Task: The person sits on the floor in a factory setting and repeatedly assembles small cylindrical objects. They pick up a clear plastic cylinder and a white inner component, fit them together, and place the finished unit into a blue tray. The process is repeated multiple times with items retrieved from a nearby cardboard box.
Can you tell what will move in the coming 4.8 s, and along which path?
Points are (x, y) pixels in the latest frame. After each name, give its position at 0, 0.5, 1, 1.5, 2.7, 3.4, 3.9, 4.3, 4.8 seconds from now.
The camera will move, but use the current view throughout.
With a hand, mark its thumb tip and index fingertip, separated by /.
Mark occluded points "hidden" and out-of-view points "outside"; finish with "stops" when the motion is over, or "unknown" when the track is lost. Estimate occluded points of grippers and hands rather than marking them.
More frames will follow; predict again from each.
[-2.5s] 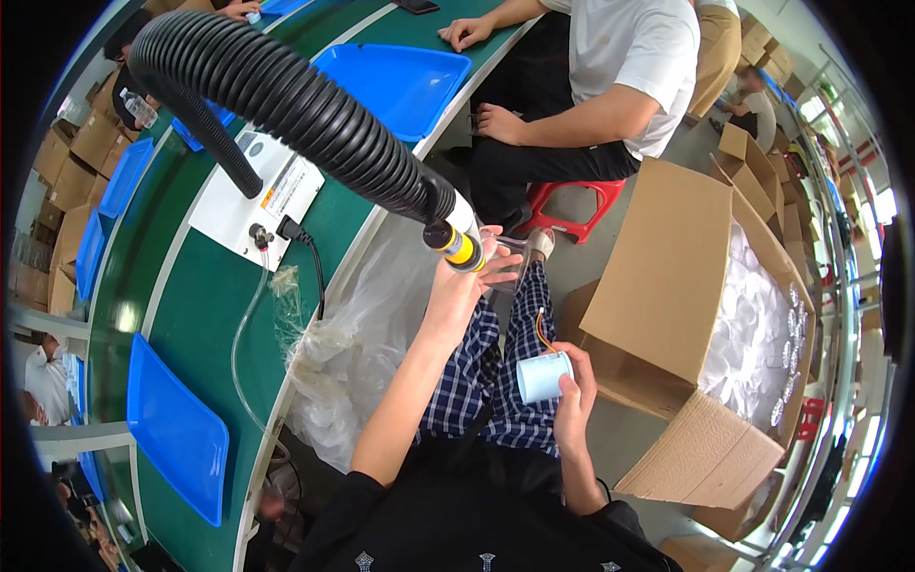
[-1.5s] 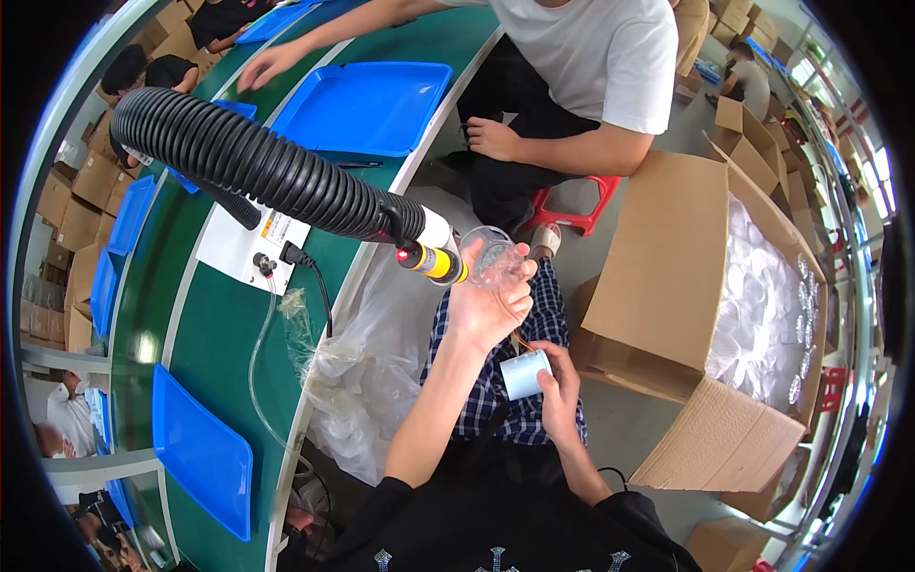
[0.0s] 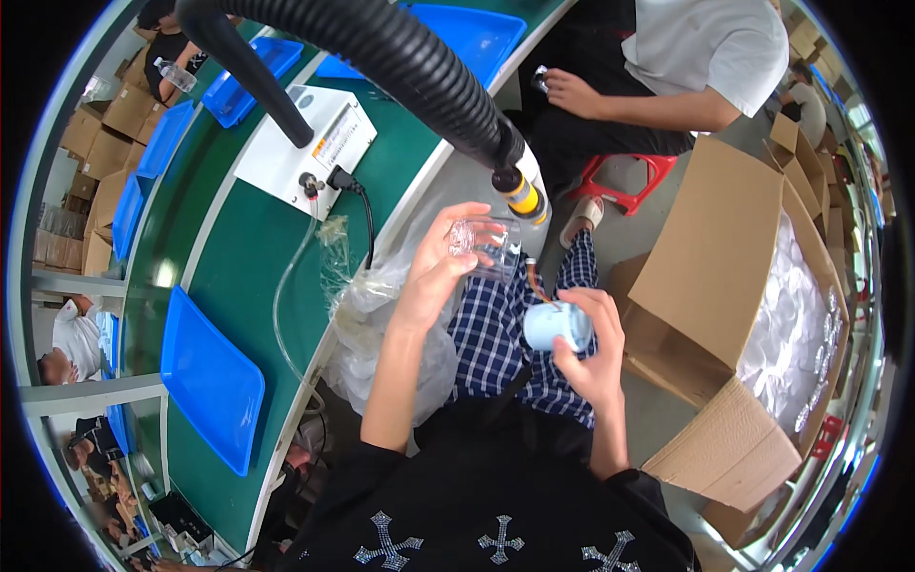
clear plastic cylinder shell: (486, 247) (510, 302) (530, 319) (542, 318) (555, 313) (547, 330) (549, 329) (577, 321) (561, 333)
pale blue fan insert with wires: (556, 327) (542, 315) (536, 321) (549, 319) (560, 319) (551, 336) (553, 334) (584, 324) (565, 333)
left hand: (474, 256)/(483, 203) (503, 320)/(515, 257) (523, 361)/(534, 276) (529, 357)/(517, 269) (558, 365)/(541, 292) (552, 378)/(528, 298) (553, 377)/(527, 294) (532, 375)/(523, 280) (546, 372)/(566, 294)
right hand: (558, 339)/(567, 296) (542, 353)/(571, 291) (537, 377)/(565, 281) (549, 369)/(569, 295) (571, 331)/(579, 272) (607, 323)/(567, 287) (604, 340)/(572, 282) (591, 357)/(600, 282) (579, 366)/(575, 280)

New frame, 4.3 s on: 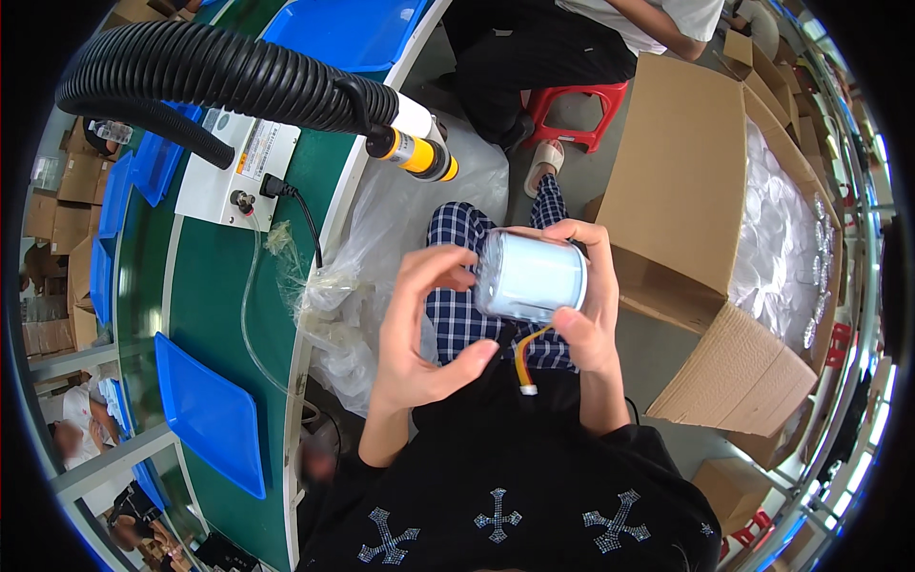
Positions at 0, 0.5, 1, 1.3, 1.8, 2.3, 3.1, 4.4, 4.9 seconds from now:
clear plastic cylinder shell: (526, 277) (514, 293) (513, 298) (505, 300) (510, 296) (506, 297) (505, 287) (449, 173) (468, 193)
pale blue fan insert with wires: (535, 279) (518, 292) (517, 296) (517, 295) (603, 257) (595, 329) (624, 311) (587, 277) (589, 275)
left hand: (493, 344)/(456, 246) (510, 337)/(509, 251) (512, 336)/(510, 255) (515, 340)/(507, 255) (516, 345)/(509, 253) (513, 340)/(510, 254) (511, 332)/(507, 245) (406, 159)/(437, 134) (431, 185)/(488, 184)
right hand: (548, 315)/(546, 230) (540, 326)/(518, 233) (542, 331)/(516, 230) (542, 333)/(516, 230) (638, 273)/(614, 222) (656, 281)/(564, 299) (668, 263)/(589, 291) (633, 246)/(565, 249) (629, 242)/(570, 246)

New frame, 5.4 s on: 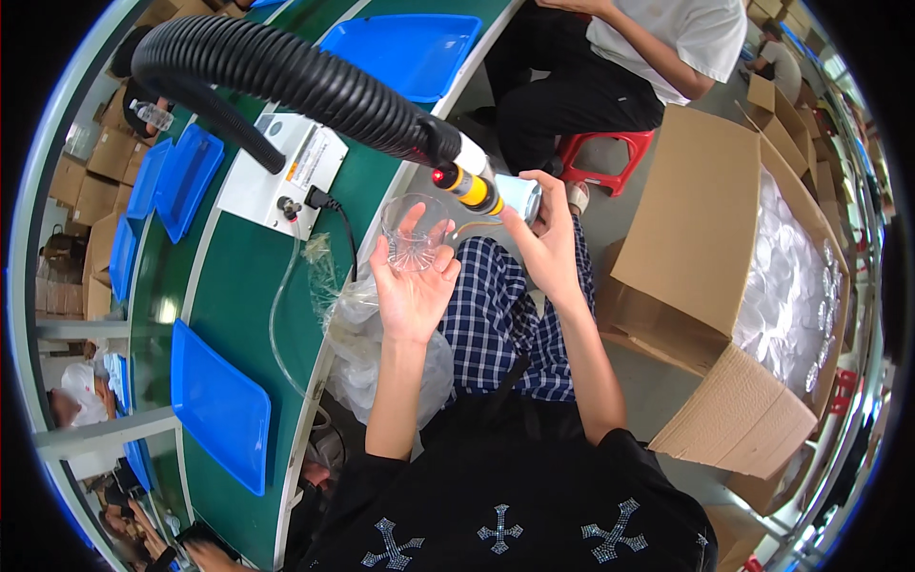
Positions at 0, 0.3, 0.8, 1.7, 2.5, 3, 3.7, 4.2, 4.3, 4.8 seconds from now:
clear plastic cylinder shell: (415, 233) (458, 221) (470, 216) (513, 304) (538, 322) (517, 312) (521, 316) (558, 344) (559, 343) (544, 346)
pale blue fan insert with wires: (515, 199) (574, 208) (594, 229) (520, 303) (544, 324) (521, 317) (524, 321) (559, 350) (561, 349) (545, 350)
left hand: (375, 234)/(419, 203) (429, 215)/(467, 199) (435, 207)/(472, 185) (474, 291)/(511, 264) (532, 390)/(488, 305) (528, 360)/(483, 289) (527, 366)/(490, 289) (554, 391)/(546, 309) (552, 390)/(543, 308) (539, 383)/(531, 307)
right hand: (508, 209)/(527, 176) (582, 210)/(591, 189) (604, 229)/(607, 209) (541, 351)/(538, 250) (585, 370)/(571, 328) (579, 380)/(543, 375) (617, 345)/(581, 305) (632, 298)/(578, 299) (643, 299)/(586, 296) (617, 344)/(570, 307)

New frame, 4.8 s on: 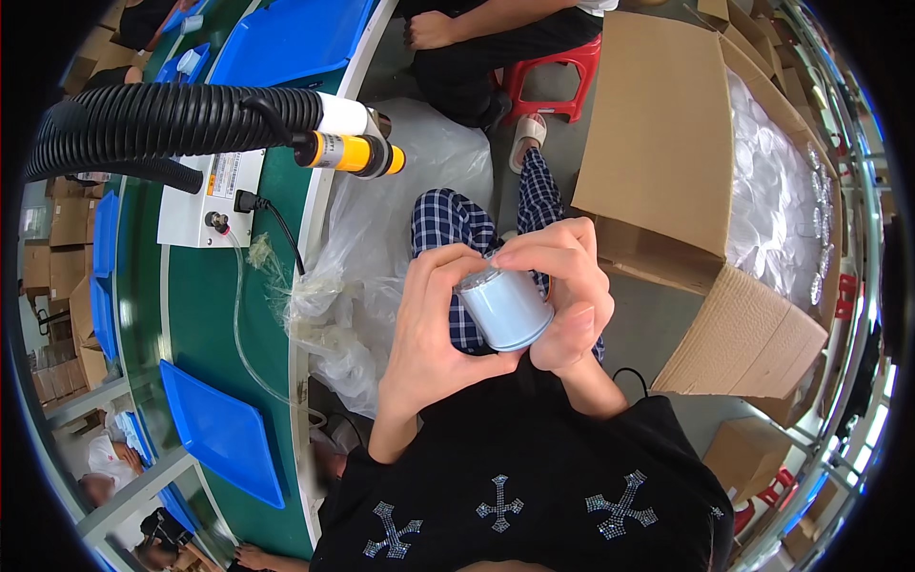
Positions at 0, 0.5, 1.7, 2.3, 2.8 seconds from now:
clear plastic cylinder shell: (502, 306) (507, 318) (454, 301) (218, 419) (218, 419)
pale blue fan insert with wires: (505, 310) (509, 323) (458, 302) (220, 419) (220, 419)
left hand: (512, 344)/(481, 263) (526, 358)/(491, 267) (457, 337)/(410, 279) (218, 426)/(217, 438) (270, 299)/(240, 295)
right hand: (583, 295)/(521, 256) (584, 252)/(494, 263) (523, 245)/(450, 242) (513, 216)/(485, 224) (513, 252)/(496, 254)

